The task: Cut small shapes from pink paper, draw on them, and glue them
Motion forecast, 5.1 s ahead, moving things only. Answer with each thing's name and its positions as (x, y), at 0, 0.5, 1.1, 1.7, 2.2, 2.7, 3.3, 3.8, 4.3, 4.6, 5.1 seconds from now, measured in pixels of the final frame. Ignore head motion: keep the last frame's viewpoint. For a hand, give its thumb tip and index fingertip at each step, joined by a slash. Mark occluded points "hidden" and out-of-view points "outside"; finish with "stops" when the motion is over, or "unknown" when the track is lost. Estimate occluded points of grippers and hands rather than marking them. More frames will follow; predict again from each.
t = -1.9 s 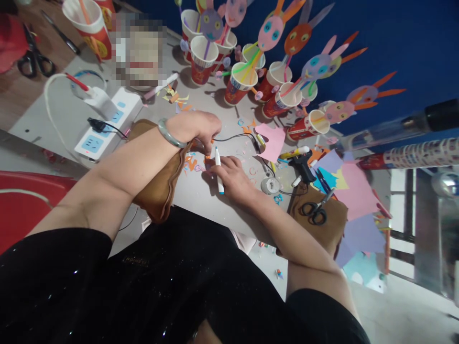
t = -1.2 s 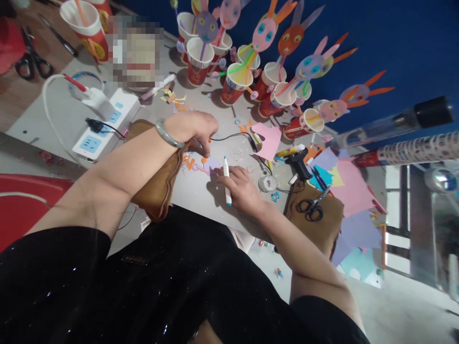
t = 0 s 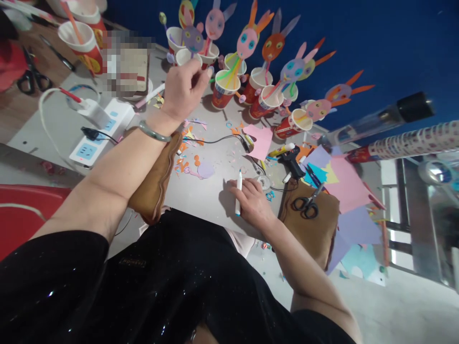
white marker with teal end: (239, 192) (249, 209) (248, 194) (247, 180) (351, 197) (315, 193) (202, 142) (201, 134) (191, 135) (193, 135) (218, 163)
left hand: (211, 68)/(210, 80) (247, 75)/(244, 90) (224, 127)/(221, 126) (235, 118)/(235, 118) (225, 39)/(228, 68) outside/(173, 22) outside/(148, 8) outside/(146, 7) (182, 95)/(172, 85) (185, 105)/(174, 97) (179, 105)/(174, 95)
right hand: (239, 195)/(226, 189) (241, 204)/(235, 198) (285, 172)/(283, 172) (248, 181)/(239, 177) (300, 187)/(303, 177) (290, 194)/(293, 187) (186, 157)/(190, 144) (191, 147)/(190, 135) (185, 156)/(180, 142) (182, 151)/(181, 141) (209, 175)/(206, 174)

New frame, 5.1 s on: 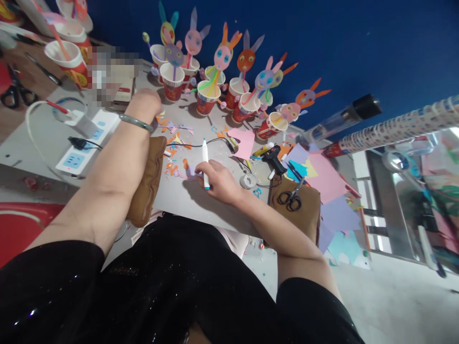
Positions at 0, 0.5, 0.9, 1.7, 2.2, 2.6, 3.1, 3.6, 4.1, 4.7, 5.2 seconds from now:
white marker with teal end: (205, 164) (248, 168) (265, 157) (271, 152) (257, 148) (247, 151) (248, 154) (296, 171) (281, 176) (273, 174) (263, 172)
pink paper sheet: (242, 142) (242, 142) (242, 142) (242, 142) (242, 142) (242, 142) (242, 142) (242, 142) (242, 142) (242, 142) (223, 136)
tiny orange paper cutout: hidden hidden (233, 133) (238, 145) hidden hidden hidden hidden hidden hidden hidden
left hand: (166, 113)/(161, 104) (188, 114)/(178, 105) (237, 131)/(238, 128) (235, 144)/(247, 141) (251, 133)/(247, 130) (237, 134)/(249, 131) (238, 137)/(246, 139) (237, 108)/(237, 112) (223, 142)/(225, 142) (228, 140)/(221, 147) (228, 140)/(230, 135)
right hand: (197, 176)/(194, 175) (241, 161)/(233, 150) (257, 160)/(257, 156) (266, 151)/(265, 156) (251, 154)/(251, 153) (242, 158)/(242, 154) (241, 157)/(240, 158) (300, 174)/(302, 173) (280, 189)/(278, 179) (243, 154)/(239, 156) (228, 177)/(233, 176)

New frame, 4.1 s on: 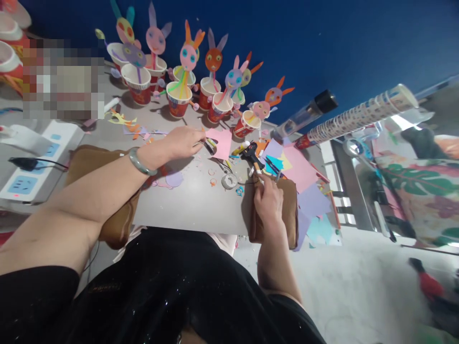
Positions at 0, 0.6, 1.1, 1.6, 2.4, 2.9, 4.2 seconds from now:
white marker with teal end: (258, 174) (249, 174) (238, 175) (238, 175) (238, 175) hidden hidden
pink paper sheet: (221, 143) (221, 143) (200, 138) (207, 144) (208, 148) (213, 161) (205, 115)
black-handled scissors: (272, 190) (272, 190) (272, 190) (273, 191) (294, 155) (242, 151) (235, 155)
left hand: (200, 145)/(202, 145) (204, 143)/(199, 150) (204, 144)/(205, 138) (210, 149)/(213, 138) (209, 156)/(194, 149) (211, 163)/(207, 161) (199, 120)/(200, 114)
right hand: (260, 186)/(257, 176) (221, 155)/(218, 158) (208, 181)/(213, 179) (265, 193)/(272, 198) (268, 167)/(275, 165) (229, 160)/(229, 165) (223, 166)/(233, 167)

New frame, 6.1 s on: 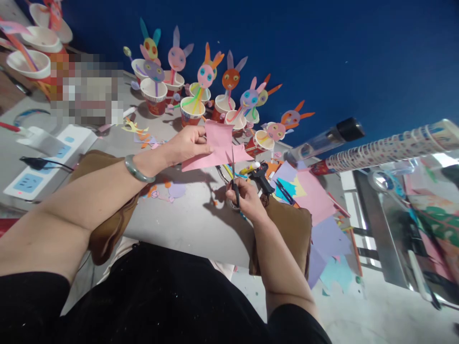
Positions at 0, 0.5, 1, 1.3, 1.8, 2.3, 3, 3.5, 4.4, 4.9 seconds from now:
pink paper sheet: (217, 146) (215, 148) (214, 149) (214, 150) (211, 155) (215, 166) (221, 152) stops
black-handled scissors: (235, 181) (235, 181) (235, 180) (235, 181) (230, 185) (223, 188) (250, 175) (241, 179) (250, 180) (250, 180)
small pink paper piece: hidden hidden (241, 158) (241, 158) hidden hidden hidden (225, 183) (231, 186) (231, 183)
left hand: (216, 153)/(220, 145) (216, 155)/(219, 146) (215, 157)/(219, 149) (217, 158)/(219, 149) (215, 138)/(215, 127) (217, 164)/(216, 165) (211, 150)/(210, 148) (220, 184)/(225, 180) (227, 185)/(232, 190) (230, 182)/(228, 182)
right hand: (222, 192)/(231, 192) (223, 190)/(232, 192) (222, 190)/(232, 193) (222, 189)/(232, 193) (218, 191)/(235, 195) (213, 193)/(230, 197) (238, 178)/(242, 187) (226, 186)/(233, 190) (234, 183)/(237, 189) (233, 185)/(235, 190)

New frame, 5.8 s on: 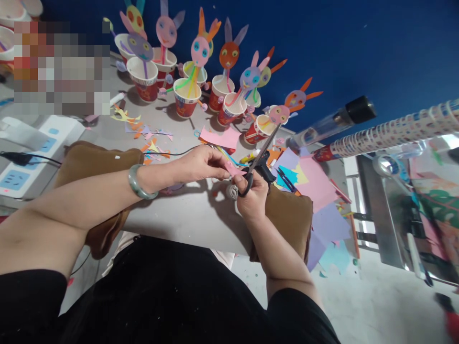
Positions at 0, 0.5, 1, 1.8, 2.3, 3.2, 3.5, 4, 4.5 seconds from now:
left hand: (233, 179)/(231, 173) (238, 175)/(233, 173) (236, 174)/(231, 174) (233, 169)/(227, 171) (232, 171)/(228, 171) (234, 173)/(232, 173) (230, 171)/(226, 173) (229, 174)/(224, 177) (227, 176)/(220, 180)

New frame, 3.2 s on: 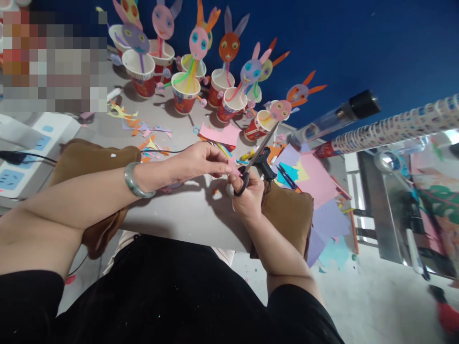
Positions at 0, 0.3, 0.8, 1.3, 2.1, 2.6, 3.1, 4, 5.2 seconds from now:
black-handled scissors: (248, 167) (248, 166) (246, 167) (245, 168) (243, 167) (241, 168) (241, 169) (243, 169) (228, 173)
small pink paper piece: (232, 165) (228, 162) (227, 166) (226, 167) (226, 166) (226, 168) (226, 168) (227, 168) (217, 129)
left hand: (235, 170)/(232, 171) (231, 169)/(226, 170) (230, 171)/(224, 175) (227, 174)/(220, 177) (225, 173)/(220, 177) (229, 175)/(225, 176) (228, 171)/(228, 169) (231, 176)/(222, 176) (217, 133)/(213, 134)
right hand: (229, 173)/(235, 181) (231, 171)/(230, 176) (226, 172)/(230, 177) (226, 172)/(229, 179) (224, 173)/(228, 179) (222, 175)/(228, 181) (219, 177)/(230, 184) (224, 174)/(229, 180) (213, 186)/(217, 184)

